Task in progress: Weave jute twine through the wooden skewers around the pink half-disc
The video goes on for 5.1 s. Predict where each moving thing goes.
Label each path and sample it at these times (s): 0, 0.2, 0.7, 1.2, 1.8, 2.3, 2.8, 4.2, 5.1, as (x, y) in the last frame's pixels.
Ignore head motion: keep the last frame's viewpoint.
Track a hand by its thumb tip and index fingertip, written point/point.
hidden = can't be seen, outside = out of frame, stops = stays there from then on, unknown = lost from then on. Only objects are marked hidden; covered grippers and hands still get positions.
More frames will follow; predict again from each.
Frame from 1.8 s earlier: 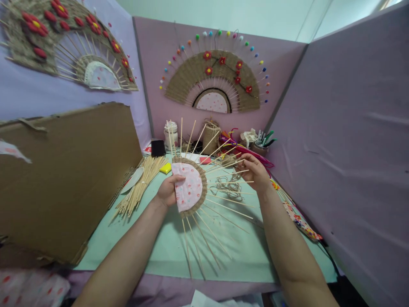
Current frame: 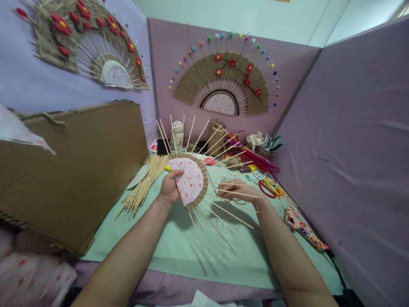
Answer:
pink half-disc fan with wooden skewers: (191, 179) (192, 180) (190, 179) (186, 179) (187, 179) (187, 179) (186, 177) (198, 185) (198, 186)
jute twine strand: (227, 189) (228, 190) (227, 190) (229, 190) (235, 187) (234, 188) (235, 187) (227, 191) (227, 192)
left hand: (185, 172)/(190, 162) (185, 172)/(191, 163) (183, 170)/(190, 162) (180, 169)/(188, 162) (183, 170)/(188, 162) (182, 169)/(187, 161) (182, 168)/(186, 160) (193, 176)/(201, 170) (194, 176)/(202, 171)
right hand: (223, 197)/(218, 199) (223, 200)/(219, 202) (223, 200)/(217, 200) (230, 190)/(224, 188) (248, 167)/(248, 164) (251, 167)/(251, 164) (247, 171)/(247, 168) (214, 182)/(213, 176) (213, 187)/(211, 180)

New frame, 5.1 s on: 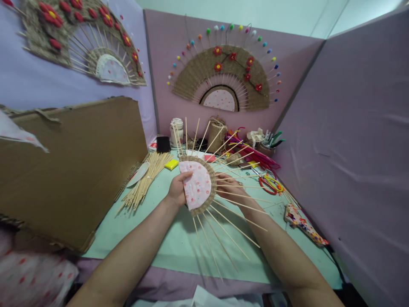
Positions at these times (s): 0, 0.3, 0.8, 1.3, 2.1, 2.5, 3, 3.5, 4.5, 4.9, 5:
pink half-disc fan with wooden skewers: (198, 183) (197, 183) (197, 182) (195, 180) (196, 181) (195, 179) (198, 181) (201, 179) (186, 171) (177, 169) (176, 168)
jute twine strand: (227, 189) (227, 189) (226, 191) (223, 193) (224, 193) (225, 192) (238, 189) (238, 189) (227, 188) (232, 184) (232, 186)
left hand: (194, 174)/(202, 168) (192, 173)/(200, 167) (194, 172)/(200, 167) (191, 170)/(196, 165) (191, 170)/(198, 167) (190, 169)/(195, 165) (194, 170)/(199, 168) (199, 177)/(206, 171) (183, 168)/(191, 160) (174, 165)/(188, 157) (172, 165)/(187, 157)
right hand: (213, 184)/(211, 178) (214, 181)/(214, 177) (218, 175)/(212, 175) (213, 182)/(212, 170) (214, 181)/(211, 169) (213, 178)/(212, 175) (211, 176)/(211, 176) (215, 174)/(214, 174) (211, 182)/(209, 181) (236, 167)/(236, 166) (249, 164)/(249, 164)

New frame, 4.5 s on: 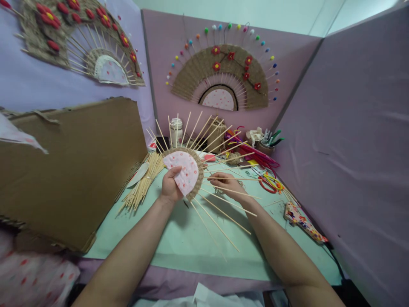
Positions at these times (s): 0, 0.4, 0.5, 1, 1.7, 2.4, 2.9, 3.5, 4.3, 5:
pink half-disc fan with wooden skewers: (186, 171) (177, 169) (176, 168) (175, 167) (187, 170) (184, 169) (181, 167) stops
jute twine strand: (227, 187) (232, 183) (232, 185) (234, 186) (237, 183) (235, 184) (236, 187) (234, 186) stops
left hand: (182, 167)/(191, 159) (174, 165)/(188, 157) (172, 164)/(187, 157) (172, 163)/(183, 155) (184, 169)/(193, 160) (182, 168)/(186, 157) (179, 166)/(182, 156) stops
right hand: (211, 181)/(209, 181) (235, 166)/(236, 165) (249, 163)/(249, 163) (260, 167)/(263, 162) (210, 186)/(205, 178) (257, 157)/(255, 156) (249, 161)/(247, 159) (204, 205)/(206, 208) (211, 198)/(212, 202) (214, 196)/(215, 199)

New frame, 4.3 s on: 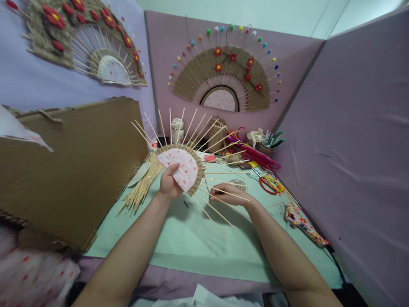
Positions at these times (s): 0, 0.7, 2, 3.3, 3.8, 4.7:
right hand: (211, 198)/(212, 202) (214, 196)/(215, 199) (243, 167)/(242, 169) (200, 212)/(200, 215) (202, 212)/(203, 214) (212, 203)/(210, 206)

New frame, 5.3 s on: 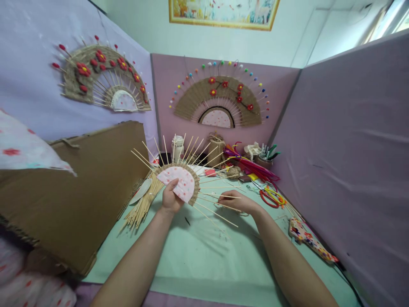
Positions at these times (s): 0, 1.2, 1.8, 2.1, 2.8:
pink half-disc fan with wooden skewers: (180, 181) (181, 181) (179, 181) (181, 182) (194, 189)
left hand: (179, 179)/(182, 172) (181, 180)/(182, 174) (179, 179)/(180, 171) (179, 179)/(183, 172) (191, 186)/(198, 181)
right hand: (219, 203)/(220, 206) (238, 190)/(237, 188) (232, 200)/(233, 203) (209, 227)/(211, 230) (207, 232)/(201, 227)

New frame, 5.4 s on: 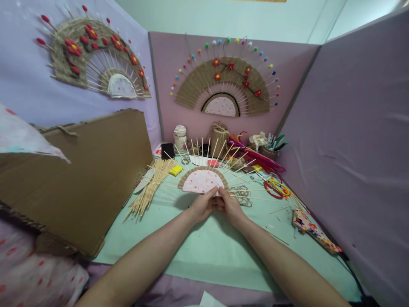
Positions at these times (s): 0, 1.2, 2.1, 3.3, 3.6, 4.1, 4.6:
pink half-disc fan with wooden skewers: (203, 180) (219, 172) (223, 172) (199, 180) (196, 177) (194, 175) (193, 174)
left hand: (217, 187)/(222, 194) (156, 165)/(141, 156) (203, 187)/(202, 180) (215, 188)/(219, 199) (210, 184)/(215, 186) (207, 185)/(212, 184) (206, 184)/(213, 182)
right hand: (220, 187)/(224, 198) (233, 180)/(234, 192) (235, 180)/(234, 192) (218, 188)/(216, 202) (212, 194)/(212, 203) (215, 195)/(213, 201) (212, 198)/(209, 201)

